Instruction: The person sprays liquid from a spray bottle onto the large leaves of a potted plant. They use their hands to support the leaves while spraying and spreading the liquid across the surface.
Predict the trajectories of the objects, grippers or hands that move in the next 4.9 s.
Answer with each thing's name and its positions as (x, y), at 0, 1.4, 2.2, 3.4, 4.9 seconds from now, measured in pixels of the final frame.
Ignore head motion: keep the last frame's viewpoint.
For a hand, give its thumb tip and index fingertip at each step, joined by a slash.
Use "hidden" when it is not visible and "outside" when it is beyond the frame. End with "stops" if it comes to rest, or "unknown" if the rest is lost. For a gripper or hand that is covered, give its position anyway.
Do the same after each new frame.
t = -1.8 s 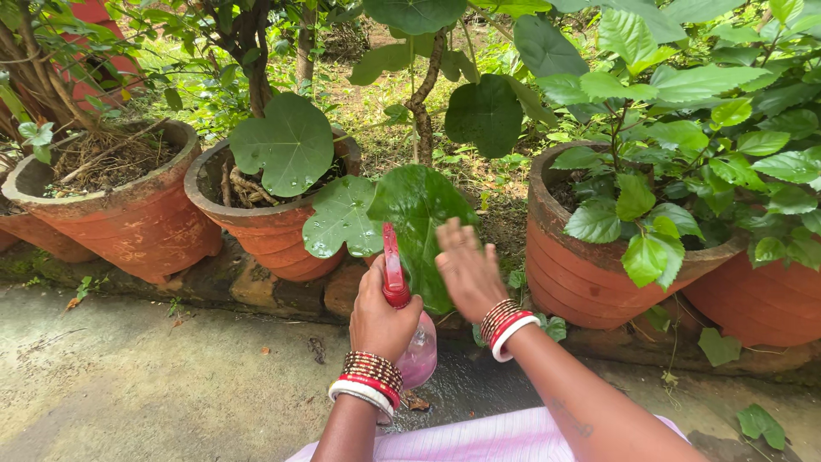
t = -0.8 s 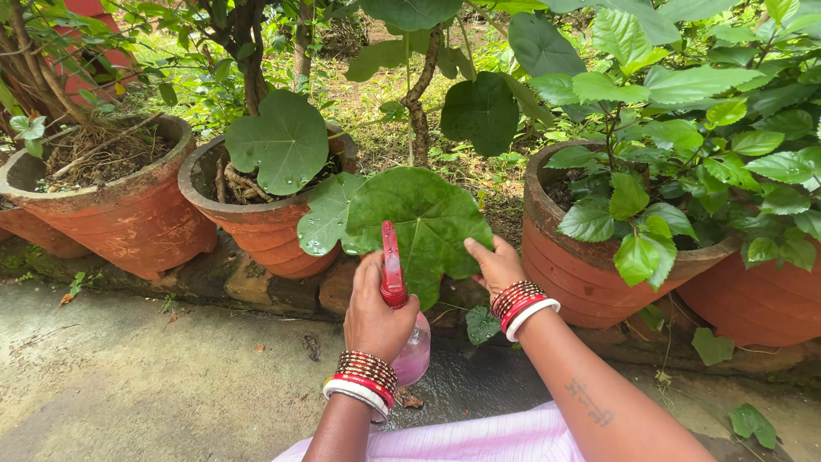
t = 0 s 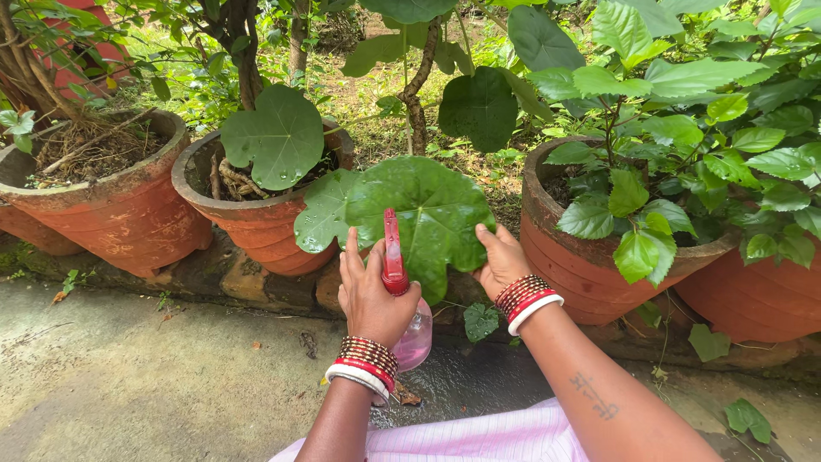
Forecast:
left hand: (415, 289)/(385, 239) (421, 279)/(393, 236) (416, 283)/(387, 240) (423, 290)/(393, 246) (430, 296)/(407, 249)
right hand: (480, 226)/(473, 220) (422, 261)/(413, 224) (454, 240)/(457, 208) (440, 254)/(437, 254) (455, 240)/(451, 244)

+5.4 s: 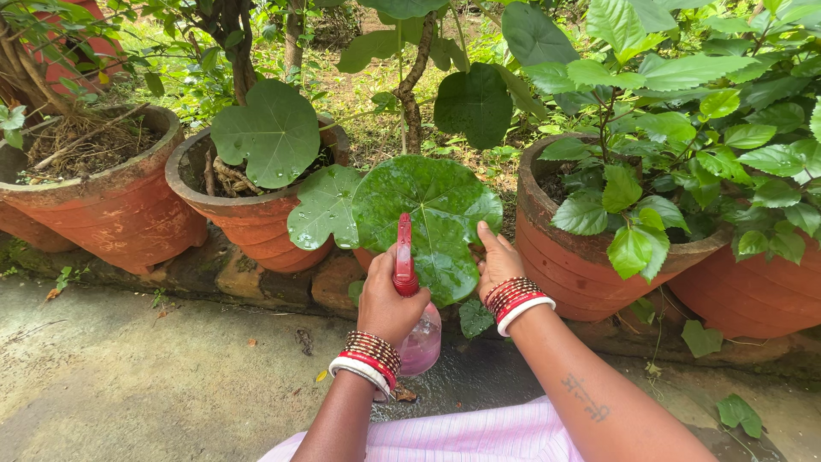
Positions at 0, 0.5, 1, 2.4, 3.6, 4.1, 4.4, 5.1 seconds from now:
pink spray bottle with red trigger: (410, 303) (407, 303) (408, 302) (399, 300) (437, 262) (461, 276) (464, 275) (470, 275)
large glossy green lobed leaf: (426, 217) (423, 217) (419, 212) (373, 216) (373, 216) (373, 216) (385, 217) (400, 216)
left hand: (424, 292)/(401, 243) (420, 290)/(395, 244) (421, 288)/(399, 245) (411, 279)/(371, 241) (411, 259)/(421, 259) (432, 272)/(424, 267) (358, 243)/(320, 238) (373, 249)/(375, 248)
right hand: (486, 220)/(479, 226) (492, 227)/(495, 230) (421, 259)/(409, 241) (417, 305)/(417, 278) (437, 282)/(448, 209) (443, 265)/(451, 214) (444, 264)/(451, 216) (447, 265)/(457, 220)

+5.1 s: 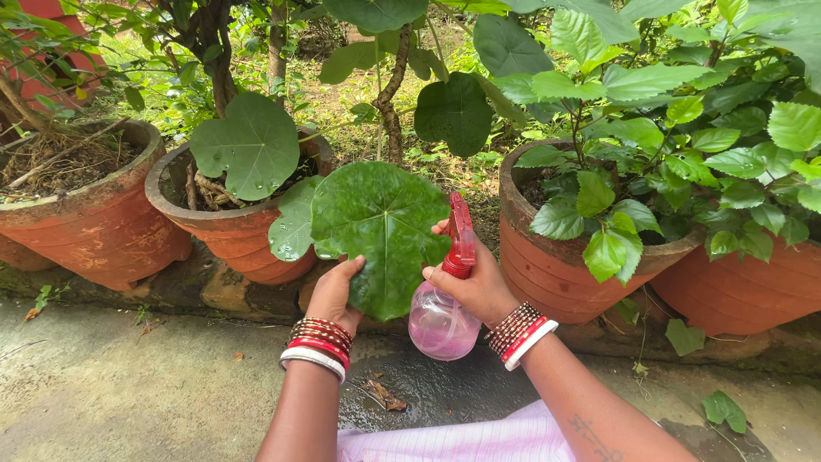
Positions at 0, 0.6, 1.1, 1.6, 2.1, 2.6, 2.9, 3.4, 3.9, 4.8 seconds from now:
pink spray bottle with red trigger: (452, 284) (451, 286) (453, 284) (452, 286) (452, 291) (461, 293) (470, 290) (474, 286) (467, 296) (464, 304)
large glossy green lobed leaf: (382, 227) (370, 233) (376, 232) (376, 229) (366, 229) (384, 225) (361, 225) (405, 226) (368, 218) (389, 230)
left hand: (358, 260)/(360, 259) (335, 248)/(321, 234) (330, 246)/(311, 239) (362, 263)/(343, 262) (370, 267)/(359, 260) (369, 263)/(325, 211) (403, 263)/(382, 209) (433, 300)/(437, 253) (390, 241)/(362, 198) (387, 266)/(333, 216)
right hand: (428, 274)/(437, 229) (427, 274)/(439, 225) (427, 274)/(440, 226) (425, 276)/(439, 227) (429, 287)/(429, 236) (440, 275)/(438, 237) (449, 269)/(448, 234) (453, 262)/(449, 232) (443, 275)/(434, 239) (442, 279)/(434, 259)

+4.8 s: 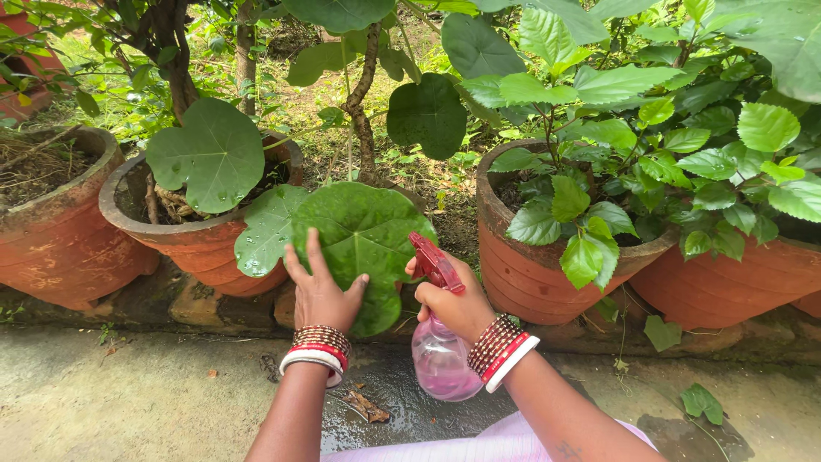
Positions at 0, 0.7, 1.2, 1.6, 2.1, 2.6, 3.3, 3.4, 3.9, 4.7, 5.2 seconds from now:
pink spray bottle with red trigger: (444, 317) (444, 317) (444, 317) (444, 317) (443, 318) (441, 319) (432, 311) (430, 317) (426, 288) (449, 307) (440, 300)
left hand: (363, 279)/(303, 229) (340, 263)/(338, 257) (368, 283)/(346, 281) (384, 290)/(368, 281) (364, 284)/(361, 284) (353, 274)/(358, 285) (353, 273)/(361, 277) (348, 276)/(357, 274) (337, 294)/(339, 285) (363, 302)/(363, 301) (362, 311)/(365, 309)
right hand: (420, 292)/(412, 270) (420, 293)/(409, 268) (420, 294)/(409, 270) (419, 294)/(407, 270) (418, 295)/(405, 271) (416, 297)/(401, 273) (407, 292)/(400, 263) (402, 293)/(395, 272) (403, 262)/(398, 244) (425, 277)/(415, 254) (416, 267)/(408, 253)

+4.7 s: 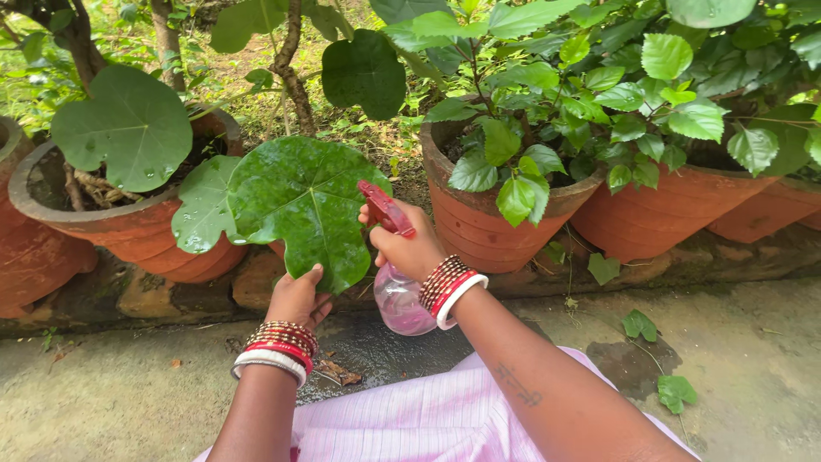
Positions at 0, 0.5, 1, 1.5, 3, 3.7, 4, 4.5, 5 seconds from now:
pink spray bottle with red trigger: (399, 258) (389, 252) (392, 250) (397, 258) (397, 263) (334, 279) (308, 284) (309, 291) (311, 290)
large glossy green lobed leaf: (308, 203) (308, 206) (309, 205) (314, 205) (277, 200) (277, 205) (277, 205) (301, 198) (318, 192)
left hand: (319, 266)/(319, 265) (318, 274)/(322, 273) (323, 274)/(327, 273) (330, 276)/(334, 275) (334, 258)/(258, 217) (359, 271)/(295, 218) (331, 263)/(262, 226) (337, 262)/(275, 227) (335, 261)/(276, 225)
right hand: (373, 231)/(362, 211) (362, 221)/(353, 209) (366, 222)/(357, 208) (372, 227)/(362, 215) (370, 236)/(365, 224) (290, 284)/(309, 210) (371, 215)/(373, 185) (375, 209)/(372, 210) (377, 202)/(380, 191)

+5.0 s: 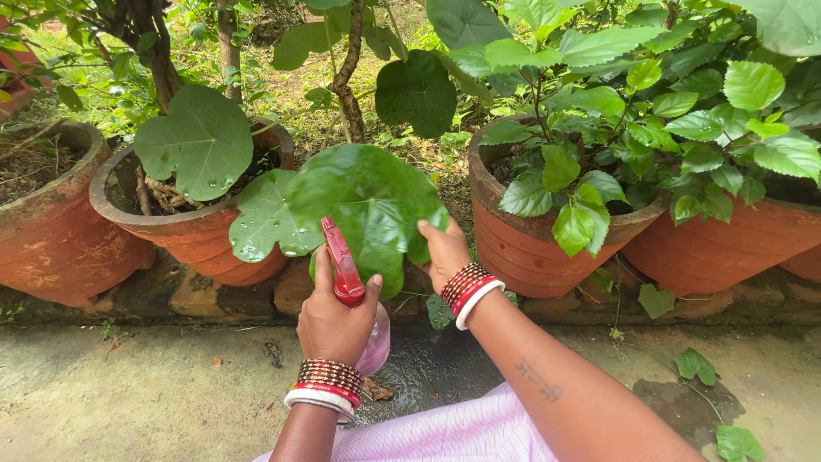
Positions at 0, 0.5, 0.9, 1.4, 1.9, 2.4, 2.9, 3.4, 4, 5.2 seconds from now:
pink spray bottle with red trigger: (354, 307) (352, 306) (363, 309) (358, 308) (363, 313) (348, 298) (366, 268) (378, 274) (425, 280) (414, 304)
large glossy green lobed leaf: (366, 209) (359, 210) (355, 215) (356, 216) (357, 217) (325, 223) (325, 223) (325, 223) (325, 223) (364, 231)
left hand: (380, 279)/(324, 240) (377, 280)/(323, 243) (389, 287)/(341, 245) (373, 291)/(343, 243) (376, 295)/(354, 263) (363, 272)/(337, 251) (391, 283)/(354, 247) (394, 289)/(358, 265) (304, 257)/(288, 243) (365, 291)/(349, 286)
right hand: (420, 219)/(423, 208) (417, 233)/(413, 225) (411, 242)/(406, 238) (413, 239)/(408, 237) (416, 238)/(412, 238) (374, 277)/(364, 297) (387, 250)/(363, 273) (369, 276)/(391, 206) (398, 254)/(398, 217) (380, 275)/(378, 273)

